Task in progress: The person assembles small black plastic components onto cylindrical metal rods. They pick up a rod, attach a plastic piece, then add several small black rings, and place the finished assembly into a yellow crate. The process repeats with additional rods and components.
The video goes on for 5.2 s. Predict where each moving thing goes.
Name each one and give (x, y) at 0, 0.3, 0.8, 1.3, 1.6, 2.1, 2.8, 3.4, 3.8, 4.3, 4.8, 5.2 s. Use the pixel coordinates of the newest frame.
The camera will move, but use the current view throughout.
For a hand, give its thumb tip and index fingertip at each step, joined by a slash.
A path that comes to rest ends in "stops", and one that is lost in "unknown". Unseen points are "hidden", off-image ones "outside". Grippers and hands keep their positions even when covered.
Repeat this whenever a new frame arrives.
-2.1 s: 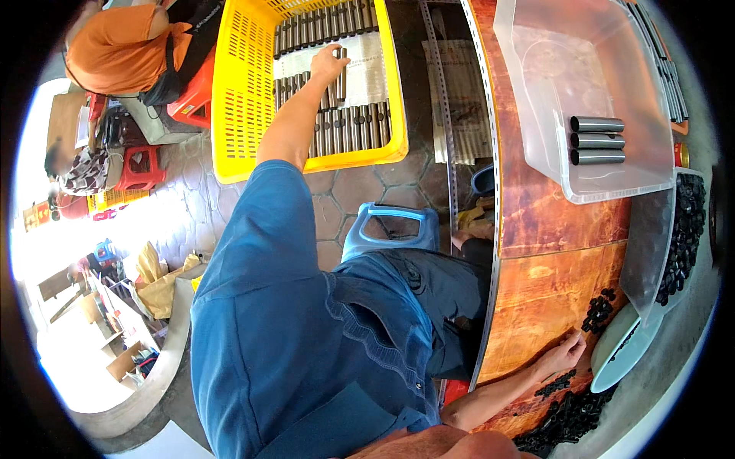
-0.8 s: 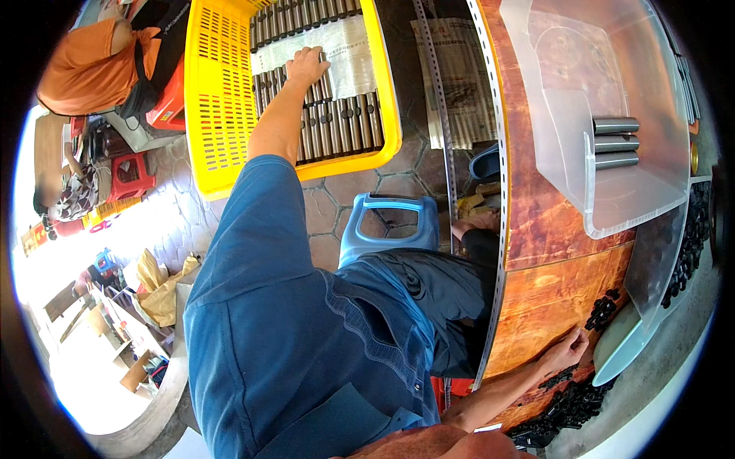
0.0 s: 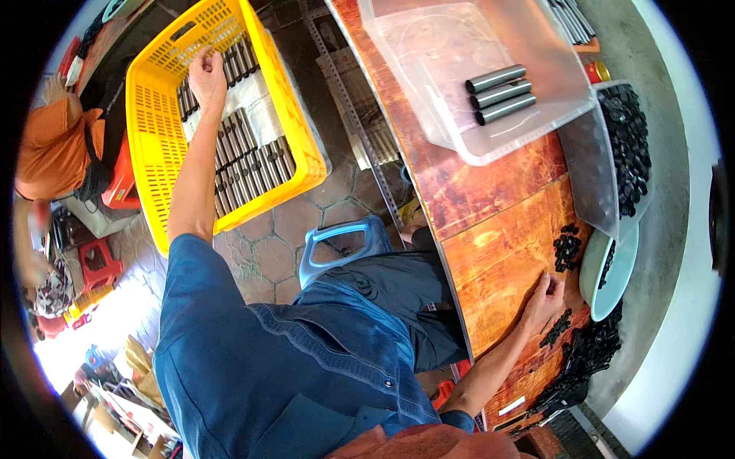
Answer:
gray metal tube with oval hole: (496, 78) (496, 78) (481, 45) (467, 19) (626, 70) (570, 272) (564, 263) (562, 268) (562, 270) (559, 281) (563, 261) (567, 256)
long black plastic insert: hidden hidden hidden hidden hidden hidden hidden (576, 339) (583, 357) (552, 300) (561, 277) (561, 281)
left hand: (218, 57)/(211, 51) (405, 4)/outside (473, 55)/(468, 52) (467, 27)/(457, 21) (621, 79)/(616, 59) (580, 258)/(578, 269) (577, 256)/(572, 266) (575, 264)/(570, 268) (568, 282)/(565, 275) (565, 301)/(565, 294) (573, 275)/(571, 265) (579, 267)/(573, 268)
right hand: (549, 274)/(546, 276) (545, 268)/(543, 272) (540, 262)/(539, 263) (540, 262)/(539, 262) (541, 263)/(539, 263) (560, 272)/(556, 270) (582, 327)/(582, 326) (573, 354)/(584, 353) (592, 370)/(597, 361) (579, 302)/(580, 285) (543, 286)/(561, 277) (554, 301)/(555, 277)

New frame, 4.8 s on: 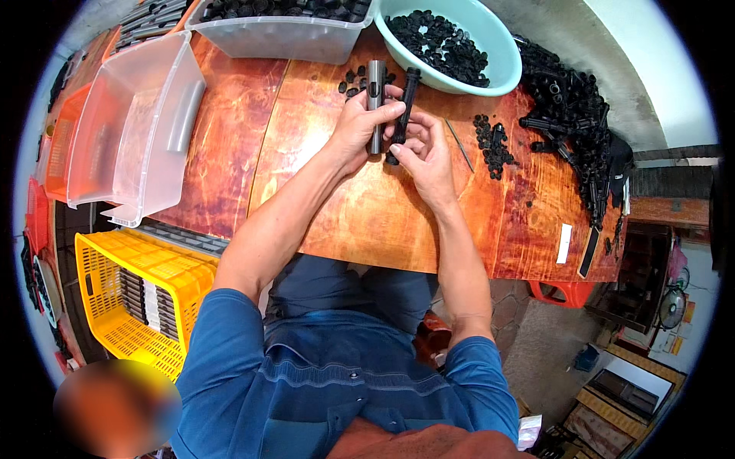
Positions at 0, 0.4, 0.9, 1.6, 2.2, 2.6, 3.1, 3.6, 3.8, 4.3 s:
gray metal tube with oval hole: (376, 108) (367, 101) (387, 120) (400, 131) (371, 102) (371, 103) (382, 108) (422, 99) (451, 95) (466, 115)
long black plastic insert: (402, 117) (397, 122) (397, 152) (390, 168) (409, 197) (408, 185) (404, 183) (414, 181) (427, 181) (415, 193)
left hand: (402, 102)/(398, 95) (392, 91)/(398, 96) (415, 123)/(410, 117) (423, 149)/(424, 146) (352, 79)/(382, 86) (349, 81)/(381, 86) (364, 86)/(396, 90) (421, 127)/(437, 107) (445, 174)/(456, 129) (439, 173)/(461, 152)
right hand: (394, 147)/(408, 116) (412, 145)/(393, 126) (436, 135)/(443, 103) (433, 170)/(432, 152) (420, 227)/(424, 215) (415, 217)/(421, 207) (407, 209)/(413, 197) (409, 204)/(418, 194) (416, 197)/(426, 189) (498, 104)/(478, 94)

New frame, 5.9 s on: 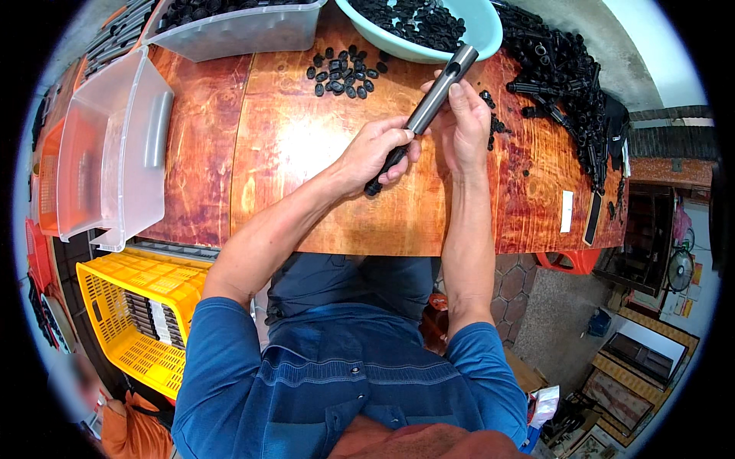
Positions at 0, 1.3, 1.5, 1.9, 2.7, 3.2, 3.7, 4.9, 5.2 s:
gray metal tube with oval hole: (441, 91) (311, 103) (295, 100) (327, 99) (321, 83) (325, 77) (328, 80) (332, 84) (365, 106)
long black plastic insert: (392, 161) (366, 137) (355, 125) (361, 129) (365, 111) (373, 104) (377, 106) (378, 117) (397, 152)
left hand: (407, 135)/(424, 135) (266, 61)/(301, 77) (262, 63)/(296, 76) (280, 66)/(320, 70) (298, 60)/(316, 51) (311, 57)/(315, 59) (311, 59)/(319, 63) (317, 62)/(324, 64) (353, 79)/(361, 77)
right hand: (457, 83)/(439, 75) (425, 102)/(398, 78) (441, 103)/(414, 74) (391, 96)/(382, 89) (374, 112)/(376, 107) (374, 112)/(383, 101) (377, 113)/(386, 103) (399, 102)/(398, 95) (440, 92)/(400, 87)

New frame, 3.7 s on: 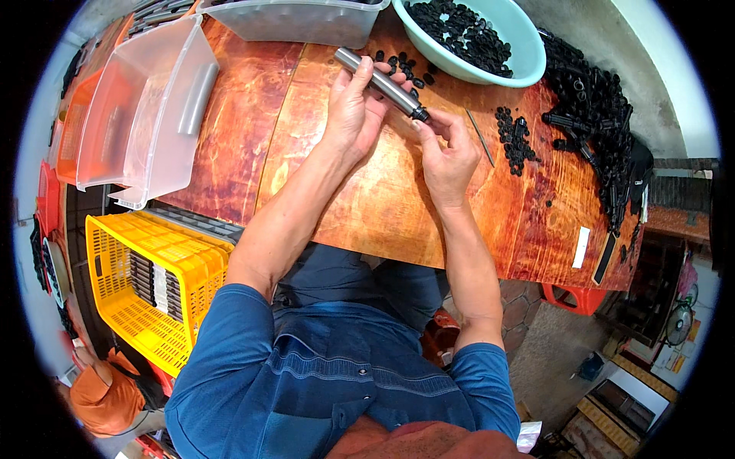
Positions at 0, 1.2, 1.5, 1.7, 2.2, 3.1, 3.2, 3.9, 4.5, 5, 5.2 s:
gray metal tube with oval hole: (377, 81) (381, 86) (409, 113) (408, 116) (417, 119) (408, 111) (410, 111) (413, 109) (426, 100) (419, 93) (429, 93)
long black plastic insert: (420, 115) (419, 126) (433, 163) (430, 165) (428, 169) hidden hidden hidden hidden hidden hidden
left hand: (364, 58)/(370, 64) (370, 63)/(375, 65) (402, 85)/(409, 84) (408, 90)/(412, 91) (413, 94)/(424, 92) (376, 75)/(413, 82) (379, 74)/(412, 83) (372, 66)/(407, 70) outside outside outside
right hand: (419, 122)/(429, 114) (442, 115)/(442, 108) (481, 111)/(444, 100) (479, 112)/(441, 103) (468, 114)/(441, 108) (399, 126)/(421, 121) (400, 125)/(422, 121) (399, 130)/(411, 115) (417, 112)/(429, 100) (415, 108)/(426, 96) (421, 106)/(429, 96)

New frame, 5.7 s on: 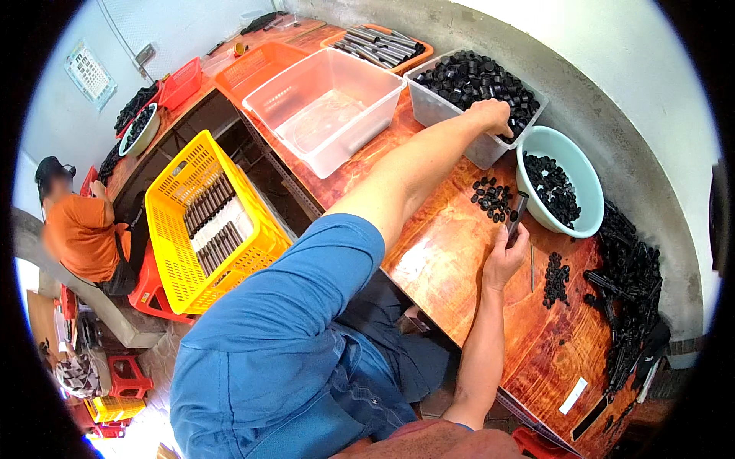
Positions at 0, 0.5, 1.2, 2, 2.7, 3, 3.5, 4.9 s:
gray metal tube with oval hole: (516, 219) (517, 220) (494, 219) (485, 221) (477, 228) (487, 227) (484, 216) (468, 201)
left hand: (509, 138)/(501, 125) (504, 128)/(504, 125) (482, 176)/(489, 172) (481, 177)/(492, 183) (477, 190)/(497, 203) (487, 188)/(493, 215) (481, 179)/(493, 205) (472, 170)/(488, 181)
right hand: (504, 225)/(511, 223) (505, 225)/(512, 224) (492, 232)/(502, 222) (480, 232)/(492, 223) (477, 238)/(475, 233) (480, 236)/(491, 231) (480, 227)/(477, 226) (493, 234)/(497, 228)

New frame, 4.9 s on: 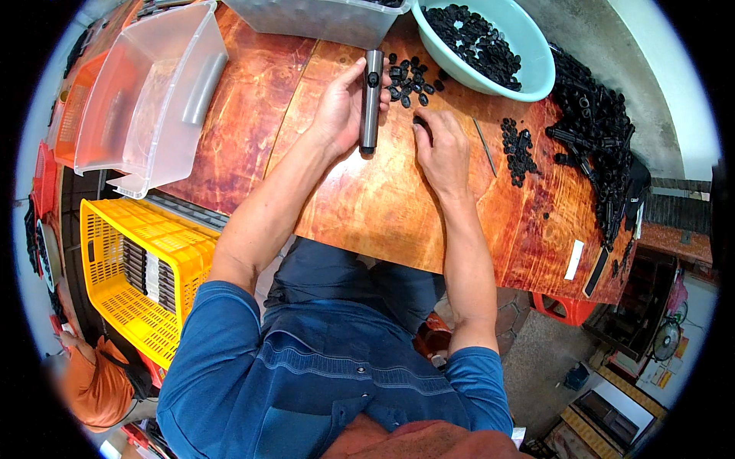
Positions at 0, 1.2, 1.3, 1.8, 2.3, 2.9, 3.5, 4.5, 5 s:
gray metal tube with oval hole: (371, 100) (382, 105) (384, 107) (393, 116) (408, 135) (407, 139) (402, 141) (419, 137) (393, 139)
long black plastic insert: (367, 149) (372, 156) (374, 157) (375, 164) (386, 183) (383, 182) (376, 184) hidden hidden
left hand: (360, 59)/(388, 63) (375, 65)/(401, 69) (378, 69)/(403, 72) (391, 81)/(412, 83) (411, 101)/(426, 99) (421, 110)/(428, 105) (416, 113)/(427, 122) (430, 149)/(441, 115) (397, 153)/(409, 130)
right hand: (420, 125)/(423, 116) (419, 138)/(431, 126) (417, 138)/(429, 128) (422, 134)/(432, 125) (424, 133)/(438, 120) (424, 135)/(433, 124) (428, 128)/(435, 121) (441, 123)/(444, 112) (414, 146)/(413, 133)

